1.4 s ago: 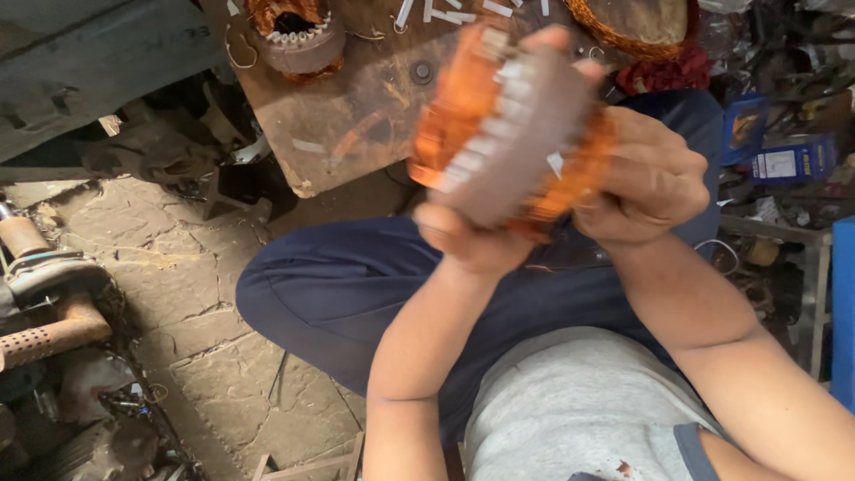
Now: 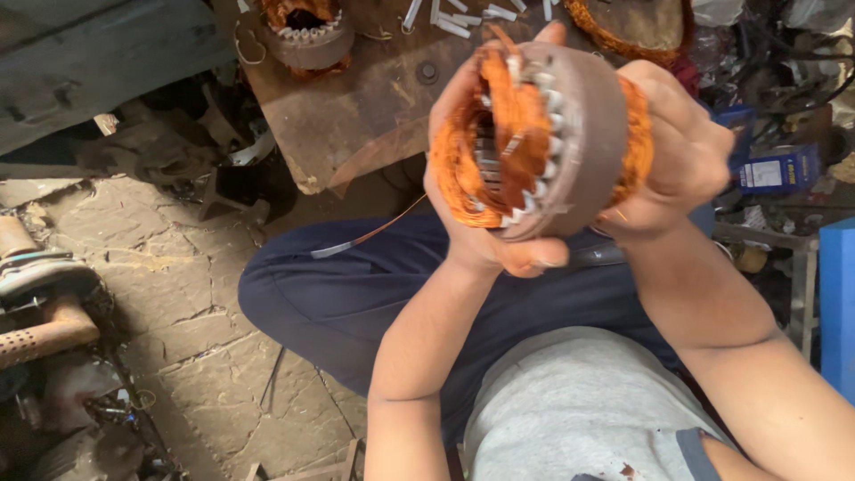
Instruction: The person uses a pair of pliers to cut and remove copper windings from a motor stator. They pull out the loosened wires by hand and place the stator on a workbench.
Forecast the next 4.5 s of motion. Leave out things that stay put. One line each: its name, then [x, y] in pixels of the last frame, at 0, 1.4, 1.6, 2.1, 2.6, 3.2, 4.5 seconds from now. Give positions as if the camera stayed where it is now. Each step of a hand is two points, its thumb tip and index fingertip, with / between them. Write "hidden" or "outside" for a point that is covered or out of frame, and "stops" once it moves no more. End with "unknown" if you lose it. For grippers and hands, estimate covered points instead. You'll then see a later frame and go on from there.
motor stator with copper windings: [545, 140] [615, 228] [612, 220] [591, 216] [606, 217] [581, 205] [536, 170]
left hand: [559, 271]/[484, 63] [632, 258]/[584, 142] [610, 199]/[589, 135] [556, 181]/[571, 135] [598, 196]/[594, 136] [556, 194]/[560, 129] [475, 253]/[541, 61]
right hand: [550, 164]/[593, 98] [616, 165]/[608, 140] [651, 161]/[625, 157] [634, 163]/[610, 157] [628, 185]/[611, 158] [632, 181]/[629, 162] [630, 172]/[624, 164]

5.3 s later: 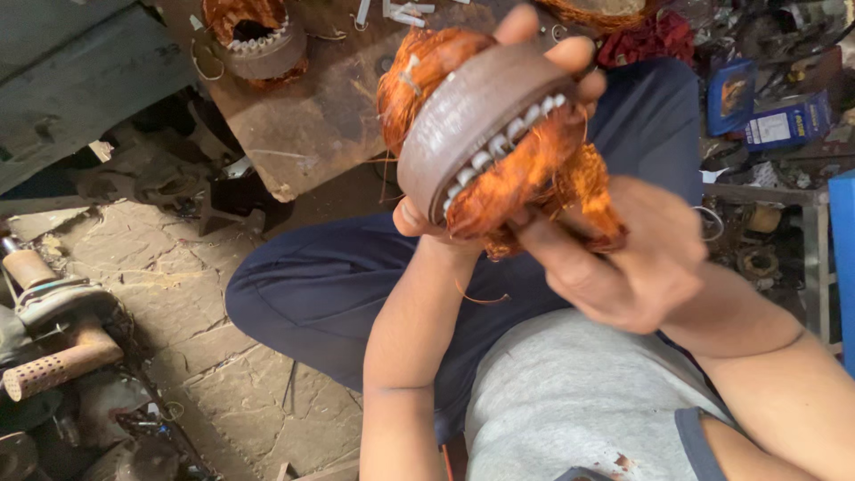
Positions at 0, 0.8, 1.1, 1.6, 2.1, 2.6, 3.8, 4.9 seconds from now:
motor stator with copper windings: [488, 136] [441, 184] [445, 168] [412, 180] [446, 137] [436, 131] [538, 269] [581, 167]
left hand: [400, 231]/[516, 44] [384, 300]/[423, 86] [375, 289]/[393, 48] [368, 293]/[390, 35] [406, 238]/[444, 54] [434, 245]/[406, 47] [574, 350]/[484, 190] [617, 260]/[504, 53]
right hand: [532, 218]/[517, 212] [488, 285]/[502, 227] [489, 245]/[501, 210] [487, 238]/[508, 222] [485, 212]/[509, 181] [500, 177]/[515, 154] [611, 199]/[559, 200] [632, 126]/[577, 114]

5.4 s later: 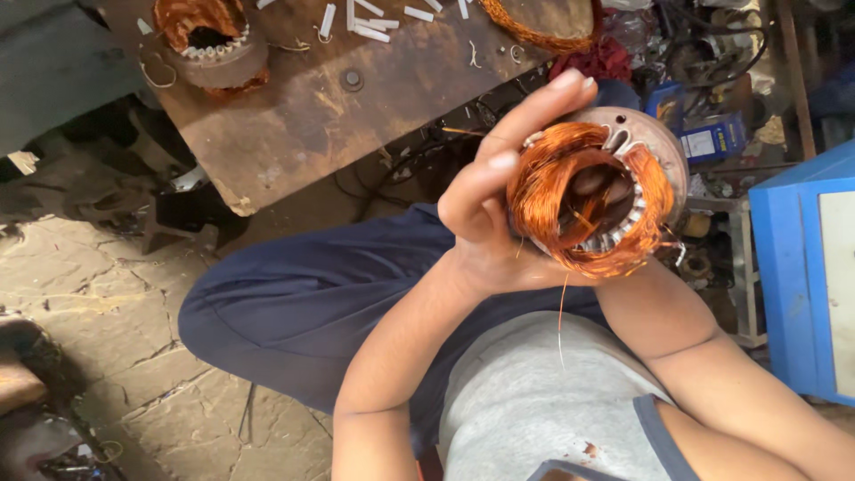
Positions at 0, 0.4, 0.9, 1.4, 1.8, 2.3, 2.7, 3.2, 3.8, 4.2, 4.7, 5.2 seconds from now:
motor stator with copper windings: [597, 191] [589, 199] [600, 187] [609, 196] [598, 186] [474, 125] [450, 104] [455, 101] [437, 112] [395, 100] [383, 103] [351, 129]
left hand: [634, 273]/[514, 157] [606, 304]/[502, 187] [628, 282]/[503, 142] [632, 291]/[517, 141] [627, 287]/[488, 125] [434, 192]/[424, 68] [362, 132]/[435, 89] [366, 135]/[421, 90] [375, 153]/[413, 86] [311, 140]/[373, 85] [296, 145]/[354, 90] [265, 189]/[347, 82]
right hand: [607, 153]/[558, 127] [643, 143]/[588, 115] [647, 144]/[595, 113] [643, 153]/[599, 120] [621, 163]/[584, 129] [528, 181]/[537, 176] [500, 209]/[523, 158] [537, 157]/[562, 136] [510, 206]/[545, 168] [548, 176]/[556, 142] [599, 277]/[594, 234] [551, 226]/[532, 243]

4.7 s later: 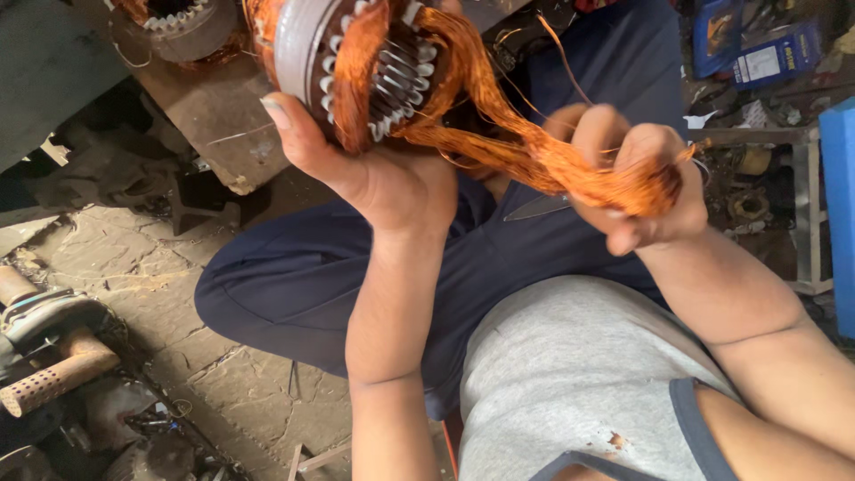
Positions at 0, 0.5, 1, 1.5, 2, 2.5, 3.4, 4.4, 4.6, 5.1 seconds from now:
motor stator with copper windings: [354, 60] [327, 94] [306, 86] [344, 97] [325, 94] [344, 124] [264, 87] [261, 97] [262, 102] [243, 115]
left hand: [267, 120]/[329, 45] [236, 175]/[308, 39] [240, 188]/[311, 51] [250, 186]/[317, 43] [273, 182]/[318, 73] [272, 225]/[279, 68] [203, 191]/[199, 95] [283, 183]/[212, 172] [289, 187]/[213, 180] [203, 233]/[142, 162]
right hand: [625, 251]/[620, 200] [573, 186]/[552, 206] [731, 249]/[797, 198] [643, 57]/[605, 106] [629, 185]/[732, 34] [492, 140]/[473, 127] [524, 263]/[538, 238] [464, 231]/[456, 201] [479, 251]/[468, 244] [507, 258]/[495, 247]

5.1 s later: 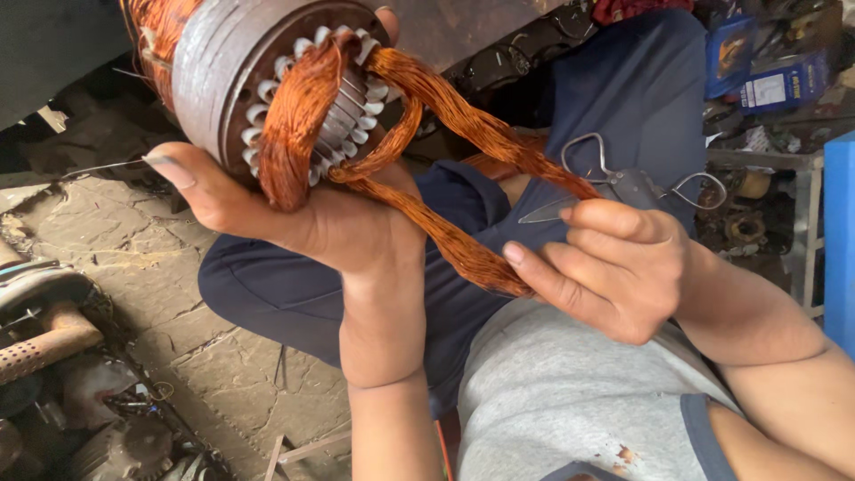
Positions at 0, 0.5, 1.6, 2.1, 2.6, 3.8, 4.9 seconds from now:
motor stator with copper windings: [274, 87] [310, 72] [372, 46] [434, 64] [455, 53] [677, 191] [579, 155]
left hand: [217, 207]/[158, 127] [348, 130]/[255, 149] [332, 124]/[277, 77] [360, 111]/[342, 9] [430, 127]/[355, 7] [712, 280]/[509, 99] [648, 261]/[368, 45]
right hand: [527, 258]/[517, 245] [651, 243]/[719, 166] [648, 173]/[557, 160] [574, 142]/[585, 122] [559, 124]/[587, 50] [712, 62]/[683, 66] [626, 153]/[613, 131]

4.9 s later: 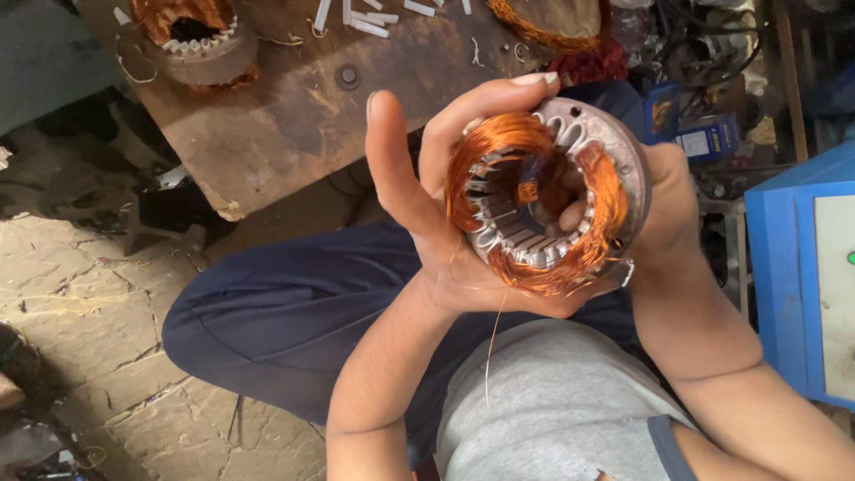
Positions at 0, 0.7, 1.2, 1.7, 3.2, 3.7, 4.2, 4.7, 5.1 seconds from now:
motor stator with copper windings: [550, 196] [563, 174] [583, 190] [577, 241] [571, 225] [675, 166] [596, 179] [575, 175] [586, 209]
left hand: [618, 291]/[373, 99] [613, 274]/[488, 118] [633, 276]/[493, 132] [574, 272]/[605, 144] [595, 309]/[580, 120] [587, 267]/[571, 127] [602, 275]/[557, 97] [547, 259]/[560, 85] [566, 306]/[561, 99]
right hand: [586, 194]/[573, 174] [599, 185]/[608, 130] [633, 162]/[632, 116] [577, 233]/[594, 197] [634, 157]/[623, 171] [737, 127]/[776, 135] [633, 124]/[667, 110] [661, 140]/[675, 130] [624, 199]/[693, 185]

